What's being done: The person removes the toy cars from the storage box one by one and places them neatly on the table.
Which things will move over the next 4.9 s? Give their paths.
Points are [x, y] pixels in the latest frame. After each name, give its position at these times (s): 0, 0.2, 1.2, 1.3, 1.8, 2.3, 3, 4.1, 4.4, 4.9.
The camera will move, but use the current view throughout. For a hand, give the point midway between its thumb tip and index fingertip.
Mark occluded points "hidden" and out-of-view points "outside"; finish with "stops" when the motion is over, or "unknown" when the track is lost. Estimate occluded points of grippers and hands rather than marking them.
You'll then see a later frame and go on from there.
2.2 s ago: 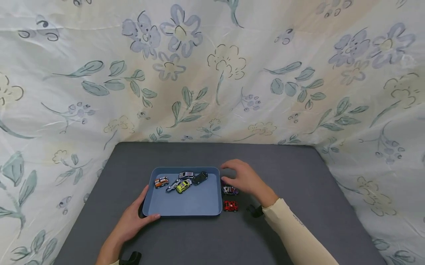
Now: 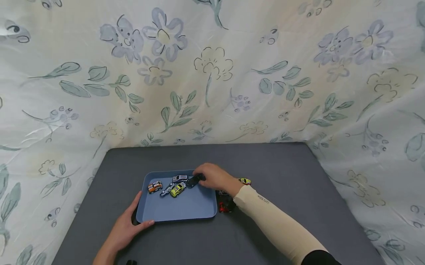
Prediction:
green toy car with black underside: [195, 180] [194, 180] [194, 185] [194, 185] [193, 183] [194, 180] [195, 178] [198, 179] [199, 179] [205, 177]
right hand: [197, 180] [196, 179] [195, 184] [195, 184] [194, 180] [195, 180] [195, 181] [198, 180] [201, 180] [206, 179]

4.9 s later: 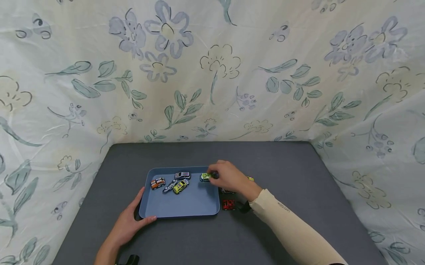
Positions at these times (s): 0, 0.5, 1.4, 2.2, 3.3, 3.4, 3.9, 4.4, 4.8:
green toy car with black underside: [209, 177] [214, 177] [224, 177] [233, 179] [245, 182] [245, 183] [246, 187] stops
right hand: [209, 178] [216, 177] [226, 178] [235, 180] [247, 185] [248, 186] [249, 188] stops

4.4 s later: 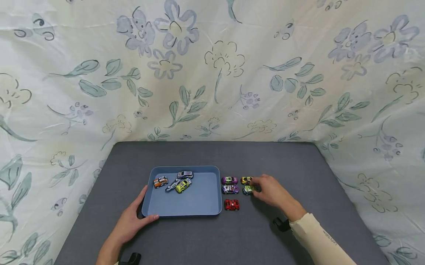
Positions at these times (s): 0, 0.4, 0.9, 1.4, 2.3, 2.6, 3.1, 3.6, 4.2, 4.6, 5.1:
right hand: [253, 191] [254, 191] [255, 191] [252, 188] [227, 185] [221, 185] [209, 185] [204, 185] [197, 184] [196, 181] [192, 182]

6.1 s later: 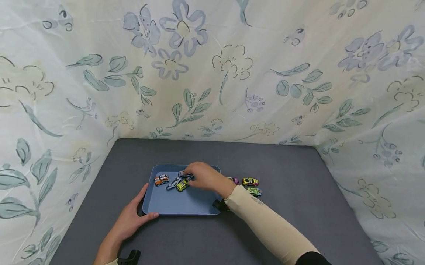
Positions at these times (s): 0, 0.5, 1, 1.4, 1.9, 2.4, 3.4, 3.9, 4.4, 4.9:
lime-yellow toy car: [184, 184] [184, 185] [184, 184] [185, 186] [188, 184] [195, 183] [210, 184] [215, 183] [222, 182] [228, 184]
right hand: [186, 180] [185, 183] [186, 183] [187, 187] [191, 185] [197, 185] [213, 186] [219, 186] [226, 185] [232, 187]

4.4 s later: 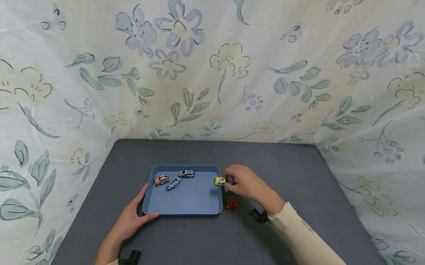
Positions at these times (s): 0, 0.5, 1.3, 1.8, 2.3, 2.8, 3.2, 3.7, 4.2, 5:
lime-yellow toy car: [222, 181] [228, 183] [235, 189] [239, 191] [244, 193] [247, 197] [248, 197] [250, 200] [251, 202] [253, 203]
right hand: [226, 184] [232, 187] [239, 191] [243, 193] [249, 196] [252, 199] [255, 201] [257, 204] [257, 205] [247, 198]

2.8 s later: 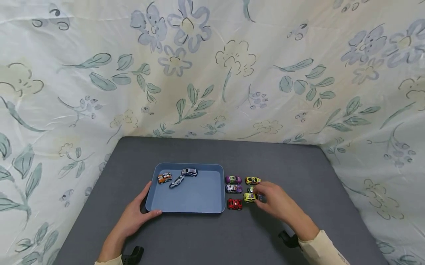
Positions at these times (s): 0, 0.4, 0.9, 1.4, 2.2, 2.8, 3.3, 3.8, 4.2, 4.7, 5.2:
right hand: [256, 200] [259, 201] [260, 204] [261, 205] [251, 198] [224, 183] [206, 178] [197, 173] [194, 170] [186, 175] [177, 180]

